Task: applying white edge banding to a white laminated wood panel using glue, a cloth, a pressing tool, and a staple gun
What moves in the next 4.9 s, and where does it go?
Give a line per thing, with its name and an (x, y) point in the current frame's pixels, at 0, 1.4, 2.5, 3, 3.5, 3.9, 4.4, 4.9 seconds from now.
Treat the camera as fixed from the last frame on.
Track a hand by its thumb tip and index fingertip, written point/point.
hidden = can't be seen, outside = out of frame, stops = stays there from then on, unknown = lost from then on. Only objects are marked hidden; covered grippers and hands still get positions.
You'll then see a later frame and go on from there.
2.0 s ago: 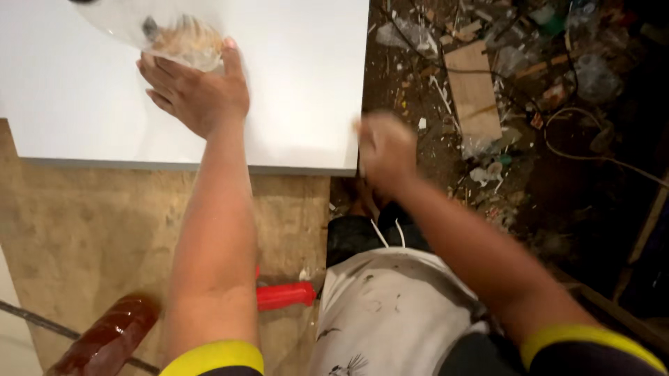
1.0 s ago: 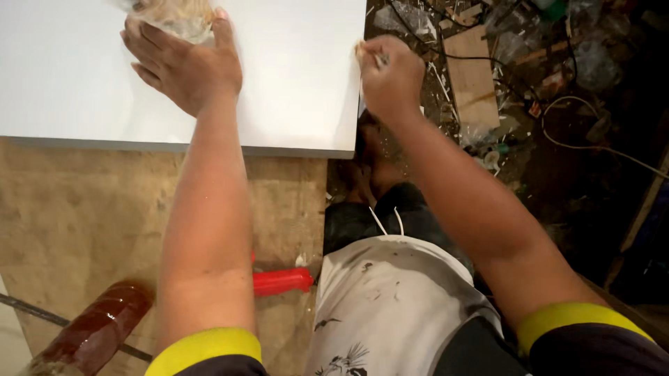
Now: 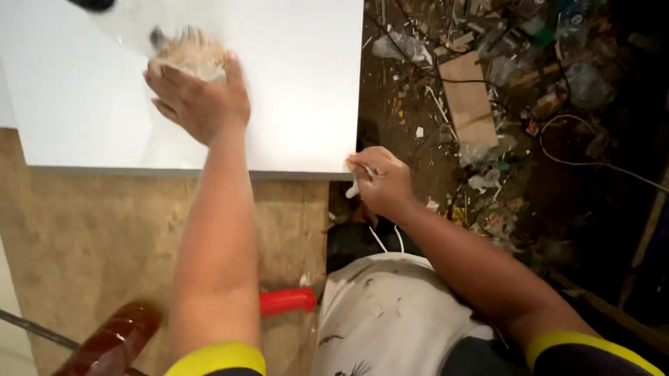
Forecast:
clear plastic bottle with black cap: (159, 33) (163, 72) outside outside outside outside outside outside
small white cloth: (353, 180) outside (363, 1) (362, 27) (363, 15) (362, 68) outside outside
left hand: (226, 53)/(155, 61) (234, 56)/(160, 69) outside/(142, 3) outside/(141, 1) outside outside outside/(134, 7) outside
right hand: (357, 162)/(354, 159) outside outside outside outside (355, 38)/(363, 44) outside outside

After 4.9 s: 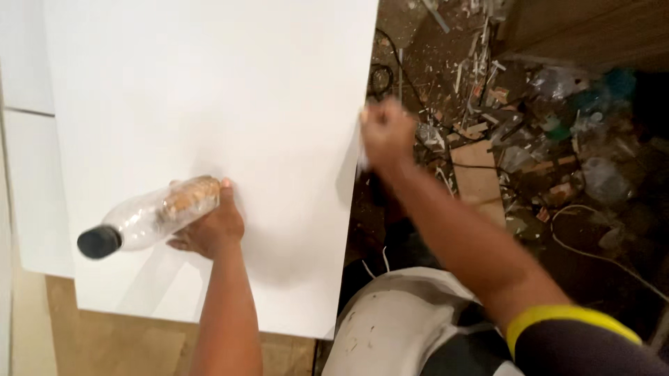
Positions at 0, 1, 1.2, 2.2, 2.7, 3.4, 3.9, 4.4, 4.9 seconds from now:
clear plastic bottle with black cap: (157, 215) (156, 220) (155, 220) (155, 228) (155, 232) (157, 235) (160, 229) stops
small white cloth: (364, 146) (367, 141) (365, 152) (370, 97) (373, 83) (376, 68) (374, 82) (374, 80) (377, 69)
left hand: (234, 174)/(172, 200) (228, 181)/(172, 187) (227, 183)/(174, 185) (226, 183)/(177, 186) (227, 185)/(178, 187) (226, 185)/(181, 190) (229, 183)/(190, 189) (231, 185)/(188, 189) (231, 185)/(184, 189)
right hand: (361, 120)/(368, 125) (363, 104)/(370, 108) (365, 117)/(370, 118) (373, 62)/(381, 70) (378, 50)/(385, 55) (379, 34)/(385, 41) (379, 49)/(384, 53) (380, 44)/(386, 46) (382, 36)/(388, 41)

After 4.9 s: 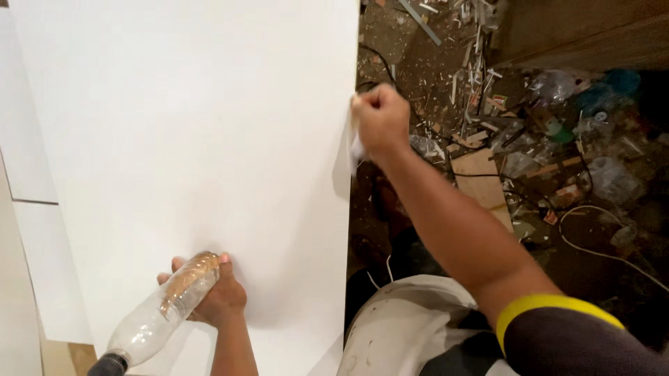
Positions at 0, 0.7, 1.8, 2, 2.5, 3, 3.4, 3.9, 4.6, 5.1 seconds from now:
clear plastic bottle with black cap: (163, 311) (163, 308) (167, 307) (168, 304) (169, 304) (176, 293) (170, 293) (172, 274) (156, 288) (167, 269)
small white cloth: (356, 139) (355, 127) (355, 127) (355, 105) (355, 100) (357, 64) (356, 51) (366, 187) (444, 183) (432, 158)
left hand: (226, 256)/(182, 261) (224, 252)/(183, 261) (226, 249)/(197, 261) (227, 253)/(188, 261) (224, 250)/(210, 267) (227, 252)/(191, 258) (224, 246)/(194, 265) (217, 253)/(167, 268) (219, 254)/(169, 271) (217, 238)/(172, 252)
right hand: (358, 106)/(364, 113) (358, 96)/(362, 102) (358, 84)/(362, 91) (358, 69)/(363, 74) (357, 57)/(362, 60) (358, 5)/(362, 11) outside/(360, 14) (351, 173)/(348, 169) (434, 160)/(439, 151) (426, 126)/(425, 117)

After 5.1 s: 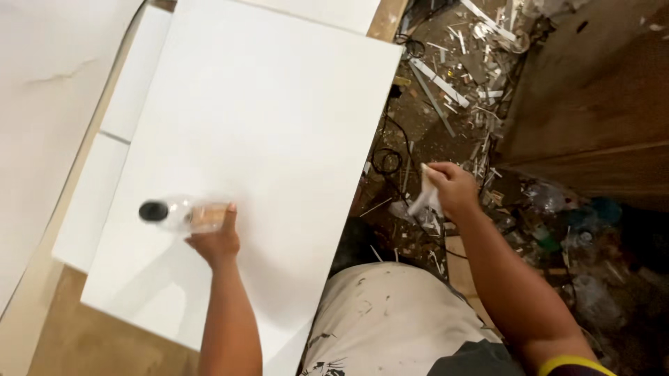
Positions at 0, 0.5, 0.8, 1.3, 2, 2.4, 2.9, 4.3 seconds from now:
clear plastic bottle with black cap: (190, 215) (241, 48) (263, 29) (294, 26) (289, 34) (289, 37) (292, 41) (294, 34)
small white cloth: (426, 195) (390, 99) (371, 136) (404, 133) (375, 139) (372, 157) (382, 137) (390, 123)
left hand: (238, 205)/(198, 205) (300, 49)/(281, 51) (317, 46)/(286, 38) (322, 42)/(291, 40) (318, 38)/(286, 39) stops
right hand: (426, 168)/(428, 163) (387, 86)/(389, 84) (371, 123)/(372, 128) (411, 110)/(411, 111) (374, 120)/(376, 125) (378, 129)/(380, 140) (388, 110)/(390, 120) (393, 94)/(396, 104)

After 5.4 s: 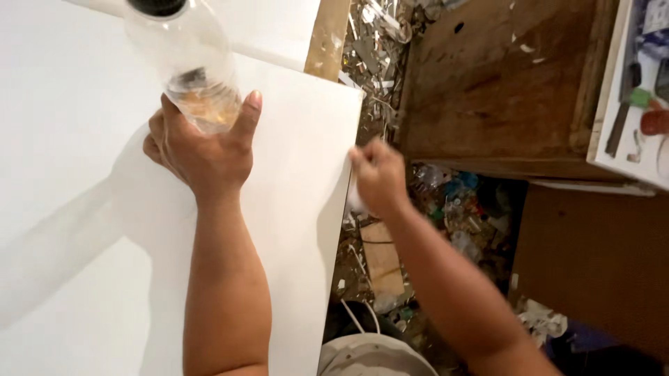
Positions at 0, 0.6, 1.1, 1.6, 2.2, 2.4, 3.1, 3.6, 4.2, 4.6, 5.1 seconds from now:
small white cloth: (355, 191) (359, 177) (359, 179) (361, 145) (361, 153) (357, 175) (354, 171) (356, 139) (354, 121) hidden hidden
right hand: (355, 153)/(363, 168) (358, 139)/(365, 153) (360, 133)/(365, 146) (363, 106)/(372, 123) (362, 111)/(368, 128) (357, 131)/(358, 142) (354, 125)/(360, 135) (363, 95)/(368, 111) (355, 105)/(355, 107) (357, 113)/(356, 119) (364, 97)/(365, 113)

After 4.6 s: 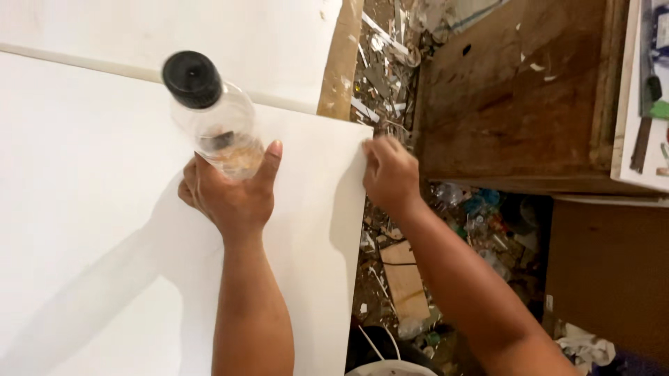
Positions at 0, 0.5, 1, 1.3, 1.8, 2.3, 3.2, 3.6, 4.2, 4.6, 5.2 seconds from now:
clear plastic bottle with black cap: (216, 120) (215, 120) (215, 121) (198, 123) (173, 132) (175, 180) outside outside outside outside outside
small white cloth: hidden hidden hidden (362, 260) (384, 300) (401, 332) (449, 323) outside outside outside outside
left hand: (281, 149)/(221, 146) (281, 147)/(222, 145) (282, 148)/(224, 147) (278, 152)/(219, 144) (264, 149)/(215, 140) (260, 179)/(211, 172) outside outside outside outside outside
right hand: (367, 144)/(367, 150) (373, 129)/(375, 144) (374, 133)/(375, 148) (354, 244)/(354, 253) (366, 149)/(363, 164) (390, 309)/(385, 303) (448, 295)/(439, 285) outside outside outside outside

